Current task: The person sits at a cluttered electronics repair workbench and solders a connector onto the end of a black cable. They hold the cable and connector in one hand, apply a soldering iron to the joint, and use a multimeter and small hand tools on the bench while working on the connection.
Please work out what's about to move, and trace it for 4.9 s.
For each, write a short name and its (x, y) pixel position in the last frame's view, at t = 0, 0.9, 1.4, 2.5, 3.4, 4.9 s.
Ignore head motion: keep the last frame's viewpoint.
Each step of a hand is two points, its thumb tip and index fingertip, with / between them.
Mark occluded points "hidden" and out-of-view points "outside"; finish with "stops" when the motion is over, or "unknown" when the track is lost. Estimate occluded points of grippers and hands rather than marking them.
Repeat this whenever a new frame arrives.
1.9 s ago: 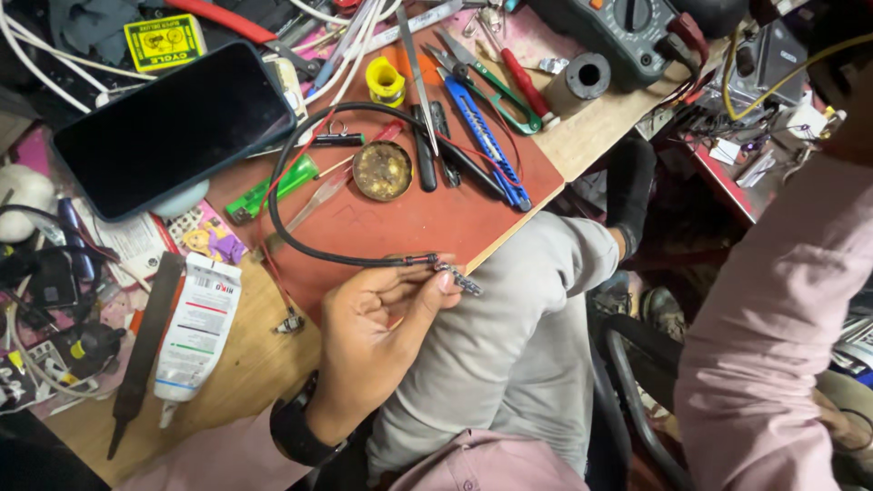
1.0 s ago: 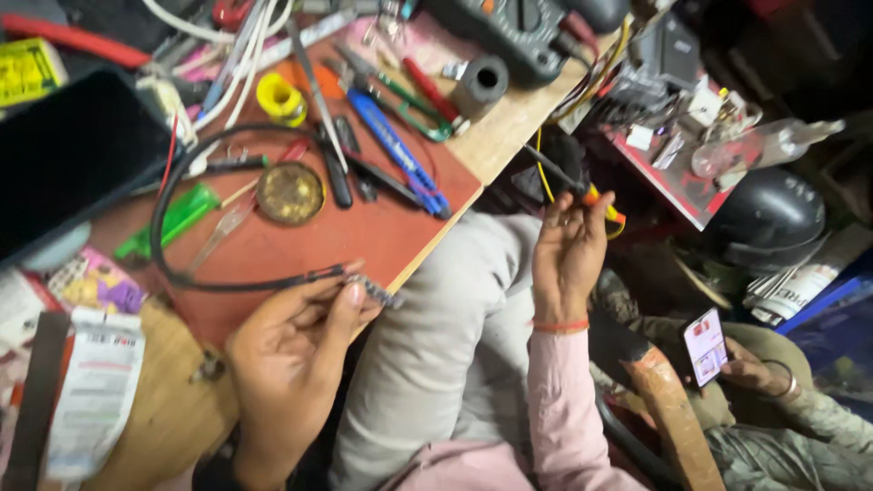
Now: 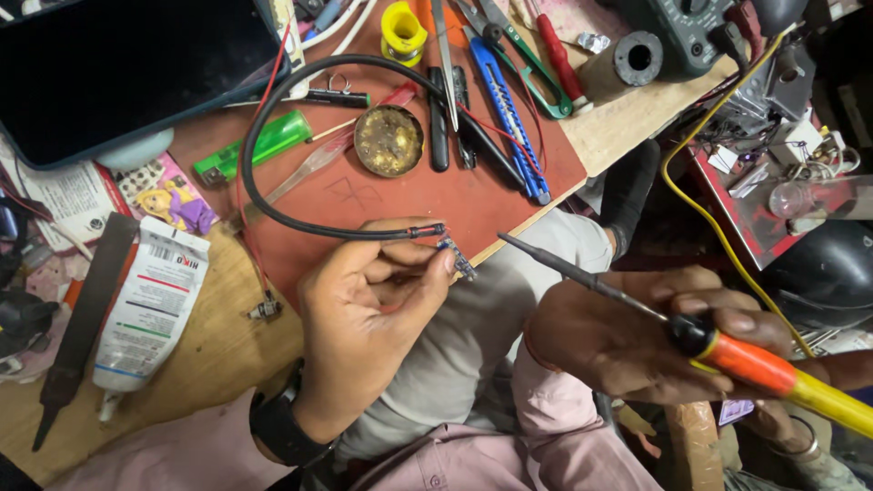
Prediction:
orange and yellow soldering iron: (703, 341) (642, 342) (632, 347) (640, 346) (671, 345) (650, 318)
left hand: (445, 268)/(435, 237) (451, 265)/(434, 247) (453, 266)/(437, 243) (453, 268)/(436, 241) (455, 269)/(438, 244) (456, 271)/(435, 262)
right hand: (685, 374)/(780, 378) (665, 388)/(674, 350) (652, 386)/(662, 349) (651, 389)/(698, 353) (663, 372)/(725, 367) (737, 369)/(706, 322)

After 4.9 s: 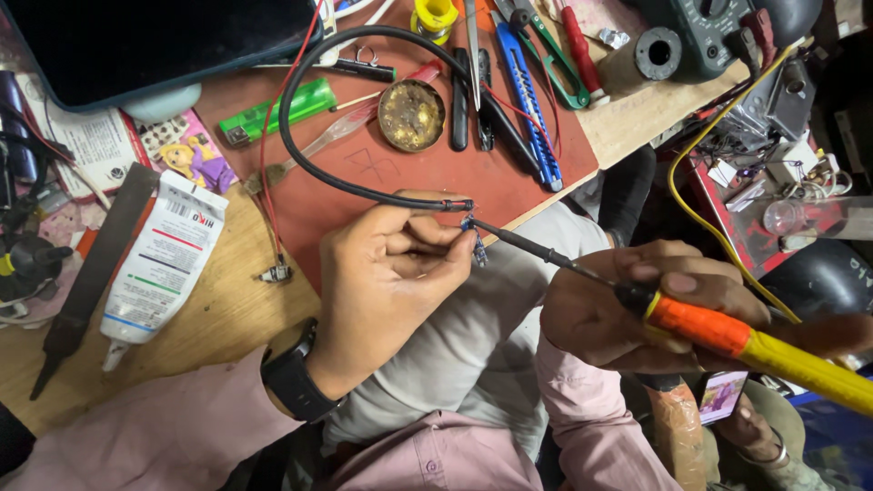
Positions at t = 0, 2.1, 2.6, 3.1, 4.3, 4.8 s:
black cable with small circuit board: (284, 120) (300, 96) (309, 105) (313, 109) (307, 110) (315, 107)
left hand: (469, 246)/(449, 236) (466, 256)/(459, 211) (478, 260)/(465, 190) (481, 269)/(470, 199) (455, 244)/(463, 226) (459, 246)/(465, 226)

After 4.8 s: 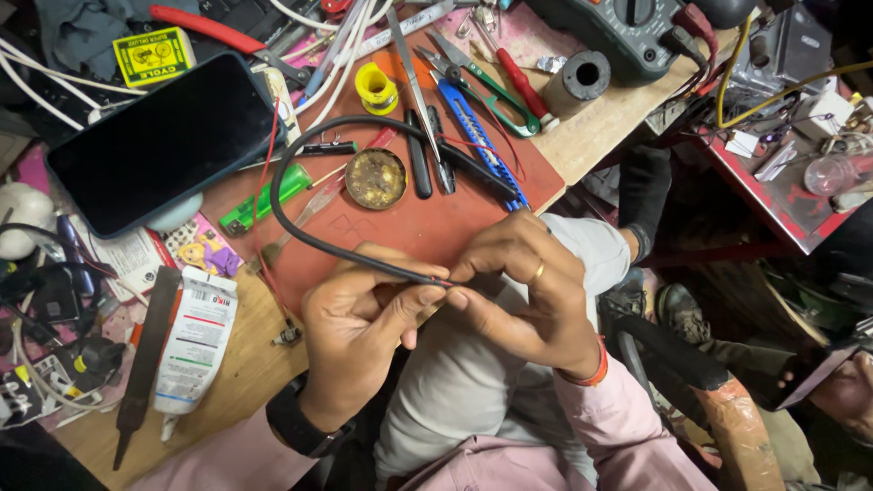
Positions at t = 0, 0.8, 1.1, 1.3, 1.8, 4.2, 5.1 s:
black cable with small circuit board: (276, 202) (273, 177) (266, 182) (260, 188) (264, 189) (259, 181) (263, 159)
left hand: (428, 290)/(432, 271) (423, 280)/(427, 269) (420, 277)/(421, 261) (409, 268)/(411, 248) (413, 271)/(411, 250) stops
right hand: (453, 294)/(465, 270) (458, 295)/(470, 271) (472, 280)/(480, 262) (524, 223)/(526, 207) (841, 460)/(853, 442) (221, 82)/(237, 39) (472, 275)/(455, 248)

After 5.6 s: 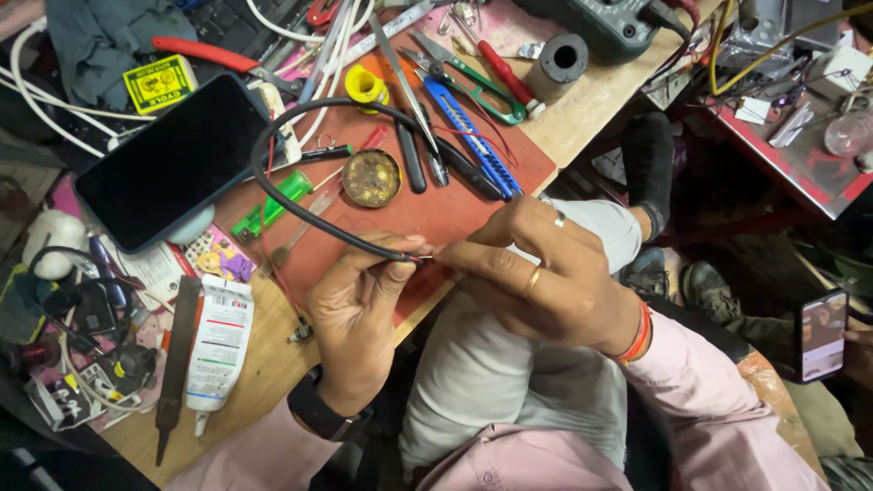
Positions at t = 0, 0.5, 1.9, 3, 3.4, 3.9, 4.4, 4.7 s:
black cable with small circuit board: (256, 164) (265, 157) (262, 150) (269, 149) (266, 160) (270, 160) (278, 164) (280, 179)
left hand: (405, 263)/(408, 251) (413, 269)/(415, 257) (407, 261)/(411, 244) (403, 256)/(404, 244) (400, 254)/(404, 236) (414, 256)/(411, 237) (423, 262)/(417, 240) (403, 257)/(398, 234)
right hand: (461, 274)/(449, 241) (456, 255)/(450, 245) (448, 243)/(442, 231) (452, 246)/(441, 204) (428, 258)/(433, 231) (442, 235)/(441, 220) (563, 140)/(594, 132) (447, 228)/(437, 209)

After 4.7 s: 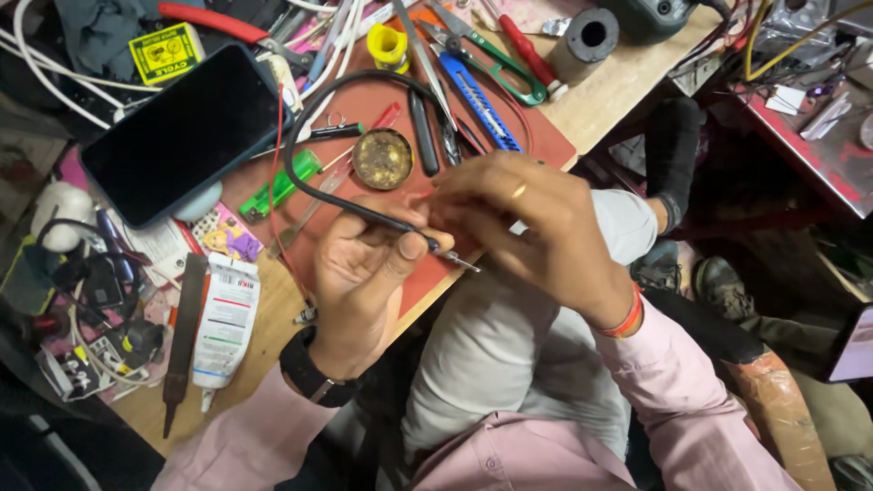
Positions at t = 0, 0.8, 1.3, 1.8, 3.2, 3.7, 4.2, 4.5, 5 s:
black cable with small circuit board: (288, 157) (291, 178) (301, 218) (309, 202) (312, 202) stops
metal tweezers: (424, 63) (424, 63) (424, 63) (424, 63) hidden (470, 229) (465, 234) (464, 230) (446, 232)
left hand: (413, 243)/(409, 218) (418, 256)/(409, 229) (410, 332)/(403, 312) (413, 282)/(430, 264) (404, 231)/(425, 202) (404, 234)/(420, 217) (403, 236)/(416, 214) (414, 238)/(411, 217) (378, 229)/(388, 208)
right hand: (460, 214)/(450, 194) (485, 268)/(497, 226) (471, 298)/(463, 270) (450, 143)/(461, 95) (495, 247)/(485, 239) (466, 255)/(478, 246) (462, 261)/(469, 247) (458, 255)/(462, 249) (444, 260)/(446, 242)

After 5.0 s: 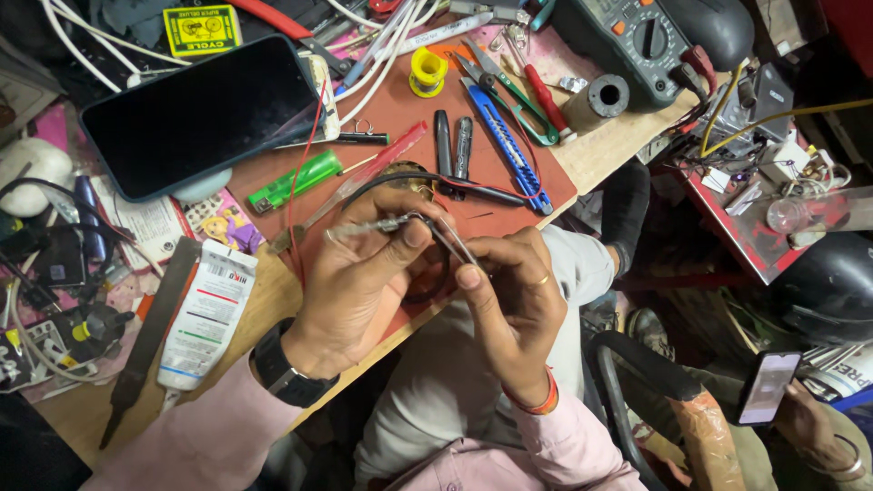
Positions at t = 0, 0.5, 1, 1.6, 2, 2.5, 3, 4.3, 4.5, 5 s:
black cable with small circuit board: (360, 194) (349, 198) (345, 198) (346, 201) (345, 201) (346, 202) (352, 198) (323, 230) (325, 228) (339, 224)
metal tweezers: (457, 248) (450, 255) (452, 259) (462, 265) (459, 275) (473, 279) (457, 261) (473, 79) stops
thin red wire with small component: (295, 185) (295, 185) (295, 185) (295, 185) (295, 185) (295, 185) (295, 185) (641, 235) (859, 285) (513, 280)
left hand: (417, 232)/(426, 214) (423, 247)/(423, 232) (424, 249)/(429, 238) (420, 247)/(431, 237) (416, 242)/(431, 234) (436, 267)/(445, 261) (402, 215)/(420, 214) (459, 271)/(470, 274) (442, 252)/(461, 251) (444, 263)/(453, 239)
right hand: (467, 271)/(468, 255) (469, 278)/(470, 262) (486, 283)/(467, 264) (465, 289)/(464, 259) (452, 297)/(458, 260) (469, 304)/(473, 280) (455, 293)/(459, 254) (780, 283)/(693, 263) outside/(857, 262) (502, 307)/(512, 278)

